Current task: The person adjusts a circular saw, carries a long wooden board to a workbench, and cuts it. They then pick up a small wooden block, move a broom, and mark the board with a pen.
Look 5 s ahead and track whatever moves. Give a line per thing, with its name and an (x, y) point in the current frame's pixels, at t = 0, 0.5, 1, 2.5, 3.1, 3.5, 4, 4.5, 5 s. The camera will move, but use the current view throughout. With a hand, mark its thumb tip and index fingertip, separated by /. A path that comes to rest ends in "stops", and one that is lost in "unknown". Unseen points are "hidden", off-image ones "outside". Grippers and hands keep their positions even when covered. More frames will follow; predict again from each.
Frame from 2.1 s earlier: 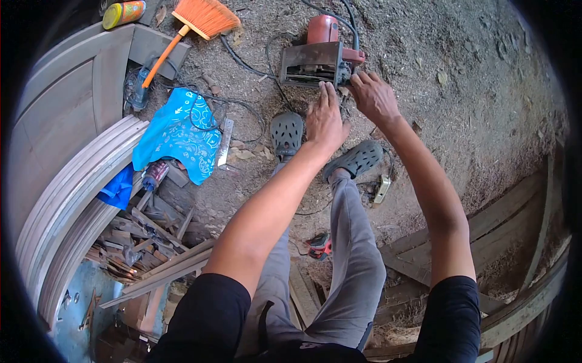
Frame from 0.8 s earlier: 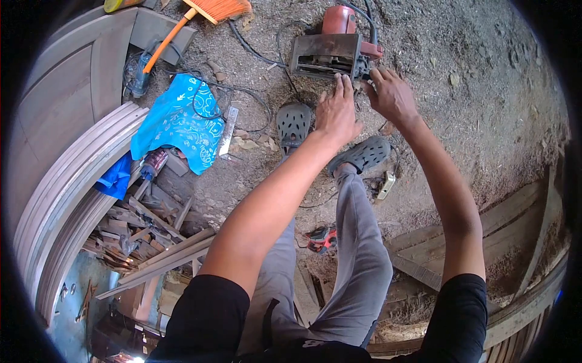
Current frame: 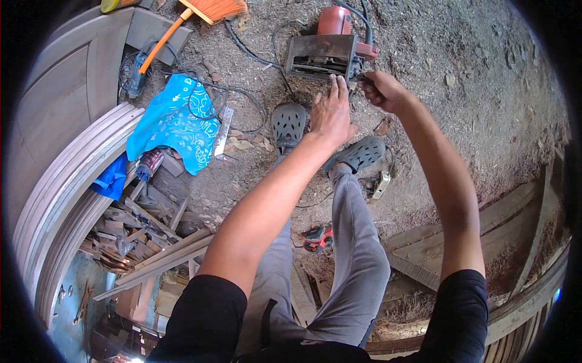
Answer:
red circular saw: (329, 47) (332, 47) (332, 47) (347, 332) outside outside (245, 352) (247, 346) outside
long white-painted board: hidden hidden hidden (379, 349) (379, 349) (379, 349) (366, 346) (356, 341) (341, 337)
left hand: (354, 124)/(337, 75) (351, 124)/(337, 75) (322, 182)/(307, 137) outside/(309, 348) outside outside outside outside outside
right hand: (366, 64)/(368, 75) (359, 77)/(364, 81) (381, 57)/(380, 45) (320, 360)/(328, 346) outside outside outside (250, 362)/(250, 358) outside

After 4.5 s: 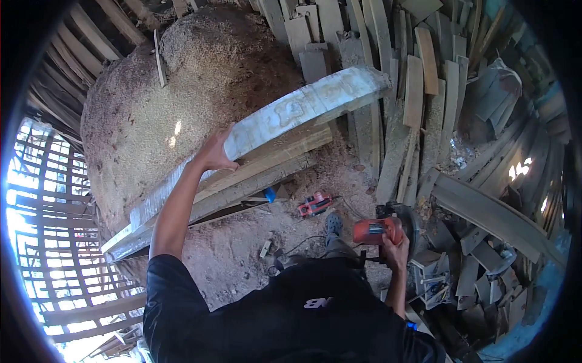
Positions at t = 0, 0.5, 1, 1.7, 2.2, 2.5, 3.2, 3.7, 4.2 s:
red circular saw: (387, 231) (392, 188) (368, 149) (369, 150) (369, 151) (367, 147) (360, 137) (353, 131) (350, 126)
long white-painted board: (250, 133) (272, 146) (270, 151) (270, 152) (268, 154) (267, 154) (264, 156) stops
left hand: (235, 169)/(232, 122) (252, 171)/(245, 128) (249, 170)/(242, 128) stops
right hand: (385, 235)/(389, 227) (384, 209)/(391, 197) (365, 161)/(367, 147) (367, 161)/(371, 152) (368, 165)/(371, 155) (366, 162)/(369, 149) (362, 152)/(364, 144) (356, 144)/(359, 135) (355, 136)/(356, 128)

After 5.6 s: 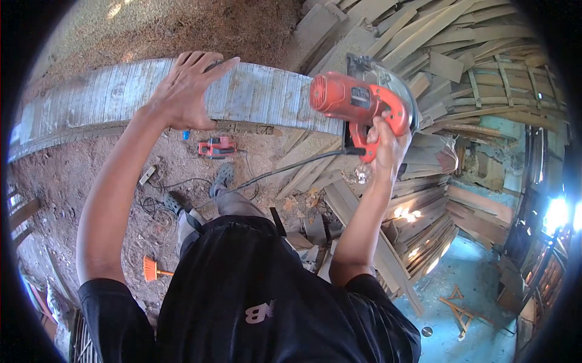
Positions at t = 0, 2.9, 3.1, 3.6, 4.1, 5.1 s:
red circular saw: (366, 102) (277, 213) stops
long white-painted board: (200, 93) hidden outside (175, 51) stops
small wooden offcut block: hidden hidden (289, 252) (330, 301) (223, 260) hidden

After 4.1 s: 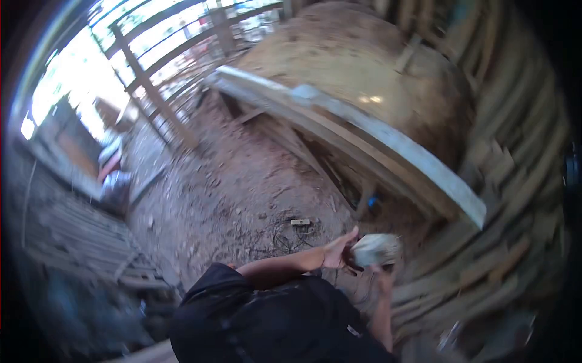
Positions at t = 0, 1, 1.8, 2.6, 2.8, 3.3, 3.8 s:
long white-painted board: (400, 147) (400, 147) (400, 147) (400, 147) (400, 147) (400, 147) (384, 150)
left hand: (358, 236)/(366, 248) (196, 88)/(198, 88) (264, 251)/(263, 258) (284, 239)/(281, 241) (285, 227)/(283, 232) (368, 134)/(365, 143) (350, 118)/(366, 119)
right hand: (376, 266)/(387, 253) (362, 275)/(367, 274) (372, 281)/(372, 283) (346, 323)/(345, 326) (365, 311)/(363, 313) (487, 212)/(487, 216) (489, 208)/(489, 218)

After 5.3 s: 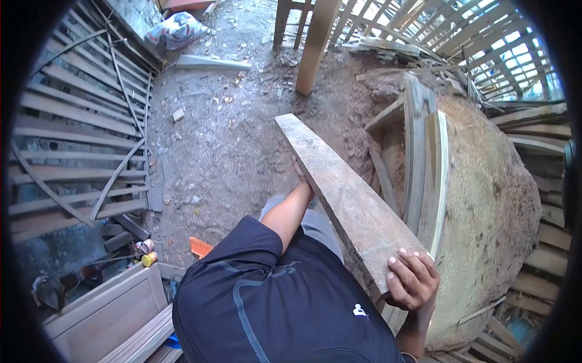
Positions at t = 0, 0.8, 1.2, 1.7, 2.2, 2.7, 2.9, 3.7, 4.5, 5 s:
long white-painted board: (341, 191) outside (375, 11) (366, 8) (341, 25) stops
right hand: (391, 275)/(393, 276) (386, 2)/outside outside (319, 144)/(323, 158) (339, 63)/(348, 69) (232, 39)/(246, 29) (238, 58)/(253, 61) outside (137, 165)/(138, 169) (199, 208)/(201, 215)

